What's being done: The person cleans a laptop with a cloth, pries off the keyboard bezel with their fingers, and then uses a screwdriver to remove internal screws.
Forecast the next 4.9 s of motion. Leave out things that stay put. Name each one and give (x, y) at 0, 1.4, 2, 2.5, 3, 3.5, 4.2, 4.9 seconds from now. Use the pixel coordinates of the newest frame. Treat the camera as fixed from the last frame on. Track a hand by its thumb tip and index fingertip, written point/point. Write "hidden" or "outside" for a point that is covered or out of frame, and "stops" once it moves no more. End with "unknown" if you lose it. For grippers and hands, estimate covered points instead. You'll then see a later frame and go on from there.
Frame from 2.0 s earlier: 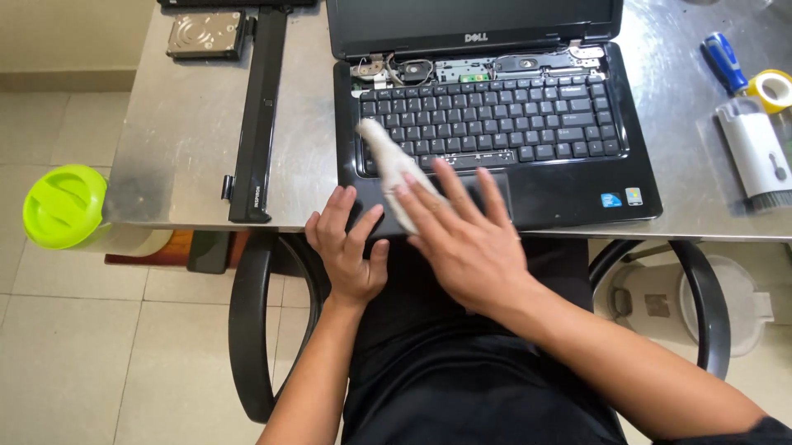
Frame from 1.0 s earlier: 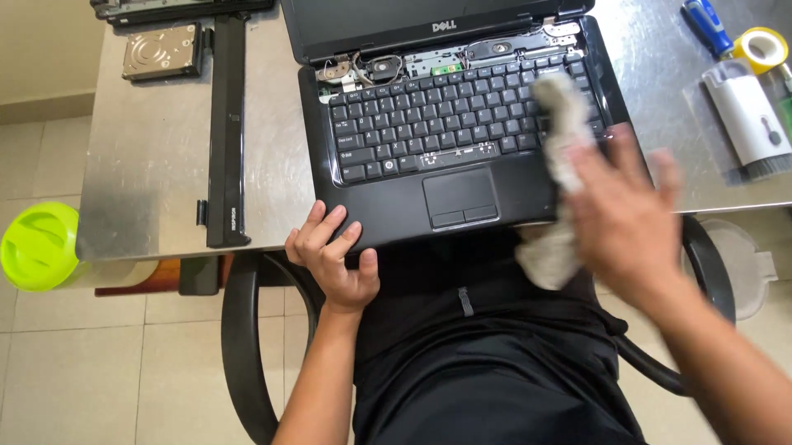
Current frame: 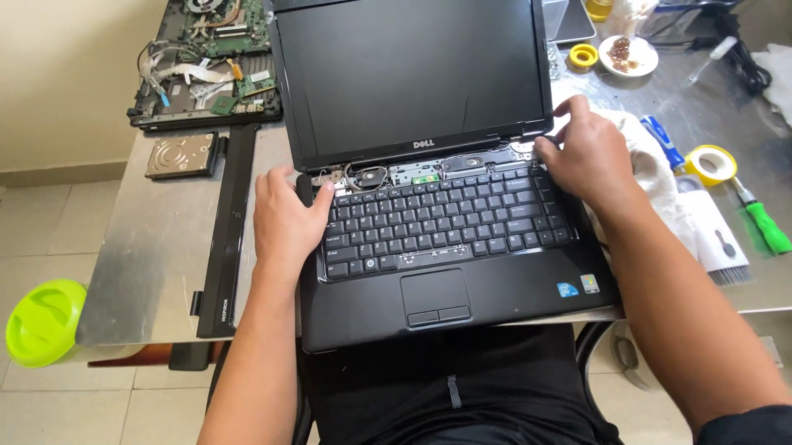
white cleaning cloth: (646, 173) (646, 173) (646, 173) (625, 176) (637, 158) (606, 154) (625, 147) (625, 147)
green screwdriver: (762, 220) (762, 220) (762, 220) (762, 220) (762, 220) (762, 220) (762, 220) (759, 129)
left hand: (329, 187)/(289, 170) (311, 179)/(292, 175) (303, 114)/(264, 95) (293, 101)/(280, 93) (292, 102)/(298, 97) (279, 95)/(286, 90) (291, 116)/(297, 113) (301, 111)/(304, 99)
right hand: (542, 143)/(558, 115) (546, 139)/(559, 120) (586, 119)/(599, 113) (616, 114)/(625, 104) (614, 94)/(621, 93) (578, 89)/(587, 86) unknown

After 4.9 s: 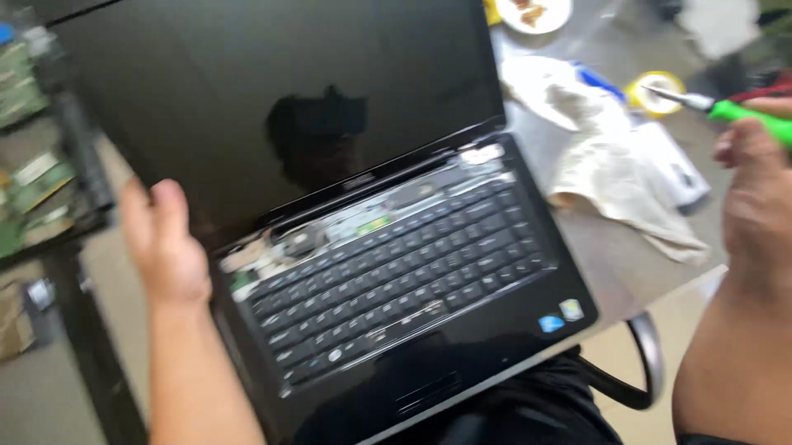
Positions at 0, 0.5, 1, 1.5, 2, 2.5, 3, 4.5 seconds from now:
green screwdriver: (736, 112) (486, 138) (483, 155) (478, 166) (473, 168) (469, 171) (473, 166) (478, 164)
left hand: (167, 185)/(163, 158) (165, 183)/(154, 149) (170, 182)/(167, 151) (171, 183)/(165, 149) (168, 184)/(162, 151) (160, 188)/(124, 153) (165, 184)/(115, 147) (162, 187)/(113, 148)
right hand: (746, 115)/(756, 107) (483, 145)/(488, 102) (476, 168)/(486, 129) (470, 184)/(498, 137) (496, 163)/(483, 146) (497, 160)/(477, 151) (499, 158)/(488, 142) (488, 165)/(503, 133)

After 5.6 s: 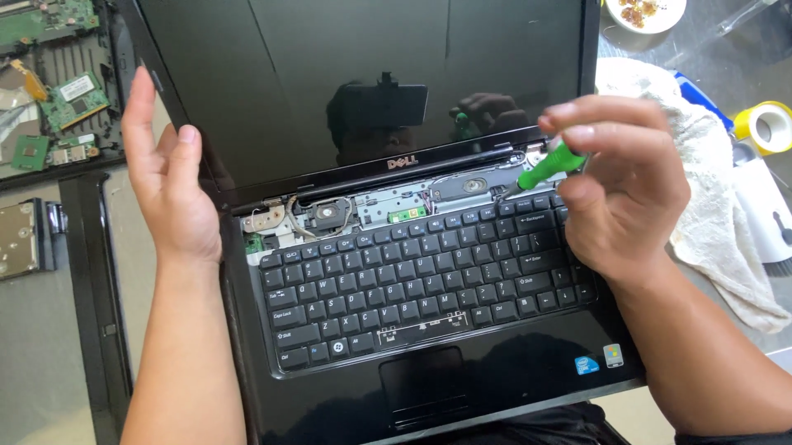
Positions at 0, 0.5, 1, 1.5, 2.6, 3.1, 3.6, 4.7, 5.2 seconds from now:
green screwdriver: (548, 167) (545, 159) (548, 168) (574, 145) outside outside hidden outside outside
blue screwdriver: (703, 103) (703, 103) (703, 103) (703, 103) (703, 103) (703, 103) (702, 104) (614, 120) (619, 112)
right hand: (577, 173)/(580, 138) (560, 171)/(590, 134) (579, 174)/(574, 150) (595, 150)/(609, 121) outside outside (727, 123)/(724, 118) (576, 151)/(669, 70) (574, 146)/(677, 66)

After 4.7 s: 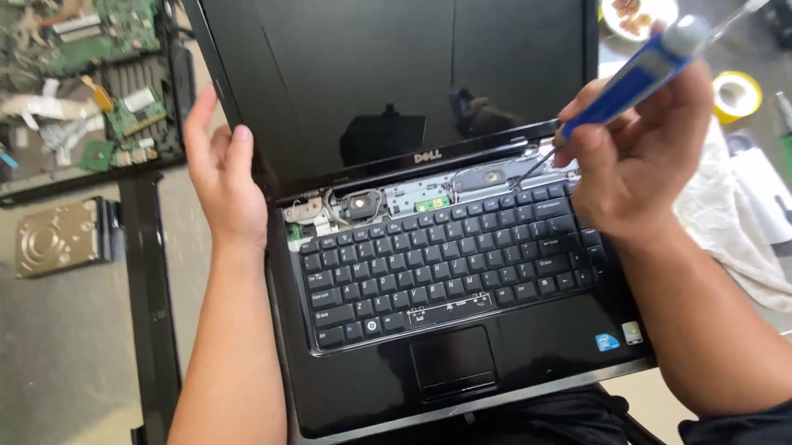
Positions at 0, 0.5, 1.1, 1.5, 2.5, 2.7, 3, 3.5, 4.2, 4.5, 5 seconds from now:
black Dell laptop: (431, 205) (428, 207) (428, 207) (428, 206) (425, 205) (426, 204) (426, 203) (428, 198) (446, 189) stops
blue screwdriver: (619, 96) (622, 92) (642, 90) (650, 99) (639, 95) (641, 95) (644, 88) (709, 91) (632, 157) (553, 139) (513, 167)
left hand: (241, 133)/(212, 94) (244, 132)/(211, 93) (246, 129)/(211, 90) (245, 129)/(212, 89) (248, 125)/(238, 96) (243, 125)/(239, 102) (233, 122)/(231, 102) (240, 102)/(236, 81) (387, 145)/(370, 73) (541, 173)/(552, 154) (533, 192)/(545, 171)
right hand: (588, 125)/(661, 52) (585, 126)/(668, 51) (649, 135)/(745, 35) (657, 135)/(747, 39) (632, 121)/(758, 36) (659, 119)/(733, 38) (631, 108)/(723, 35) (678, 119)/(778, 54) (603, 179)/(649, 118) (596, 173)/(638, 101) (735, 256)/(737, 196)

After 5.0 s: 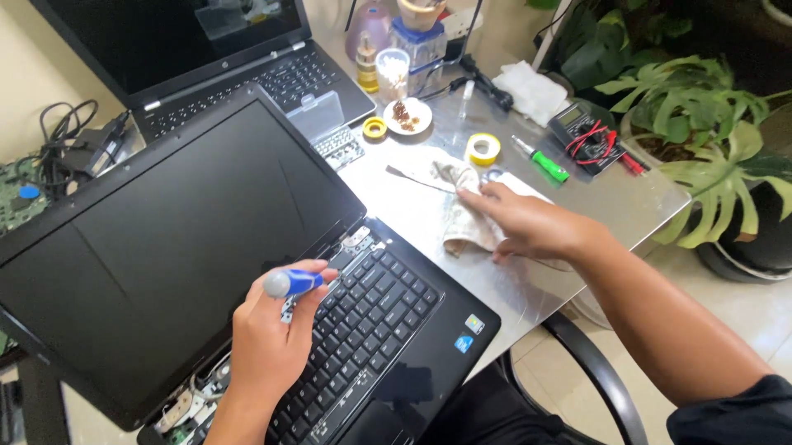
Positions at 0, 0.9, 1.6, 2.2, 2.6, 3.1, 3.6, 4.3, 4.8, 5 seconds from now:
white cleaning cloth: (470, 213) (512, 91) (507, 108) stops
blue screwdriver: (301, 282) (296, 303) (294, 310) (292, 302) (291, 307) (307, 289) (311, 225) (327, 205) (336, 193) (328, 202)
clear plastic screwdriver bit case: (332, 140) (332, 140) (332, 141) (385, 159) (459, 190) (431, 189) stops
left hand: (322, 290)/(325, 270) (320, 300)/(326, 281) (315, 301)/(324, 284) (313, 299)/(321, 285) (318, 301)/(323, 282) (326, 293)/(321, 274) (333, 293)/(326, 249) stops
right hand: (489, 238)/(467, 204) (518, 95)/(534, 57) (366, 167)/(357, 146) (398, 186)/(411, 181) (465, 224)/(479, 220) (359, 328)/(337, 257) (324, 228)/(317, 192) (341, 204)/(338, 169) (349, 193)/(350, 154) (341, 200)/(341, 164)

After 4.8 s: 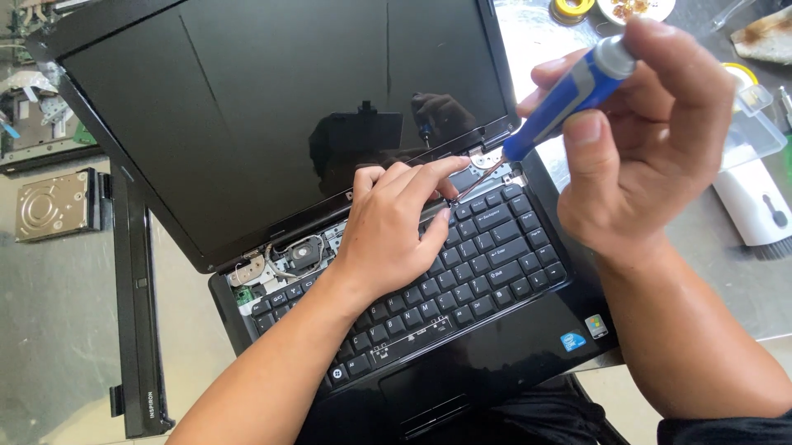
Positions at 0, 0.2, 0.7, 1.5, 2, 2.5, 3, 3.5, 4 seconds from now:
blue screwdriver: (559, 105) (536, 115) (593, 101) (495, 237) (514, 222) (667, 138) (778, 80) (303, 199) (308, 243)
left hand: (441, 214)/(465, 166) (442, 212)/(463, 165) (450, 210)/(466, 170) (445, 220)/(374, 140) (455, 231)/(421, 130) (445, 227)/(435, 153) (373, 192)/(342, 145) (66, 117)/outside (130, 136)/(144, 159)
right hand: (583, 114)/(635, 40) (561, 121)/(598, 53) (624, 113)/(696, 28) (481, 234)/(448, 221) (500, 214)/(490, 209) (650, 155)/(662, 147) (709, 90)/(754, 38) (273, 235)/(309, 145) (321, 258)/(316, 215)

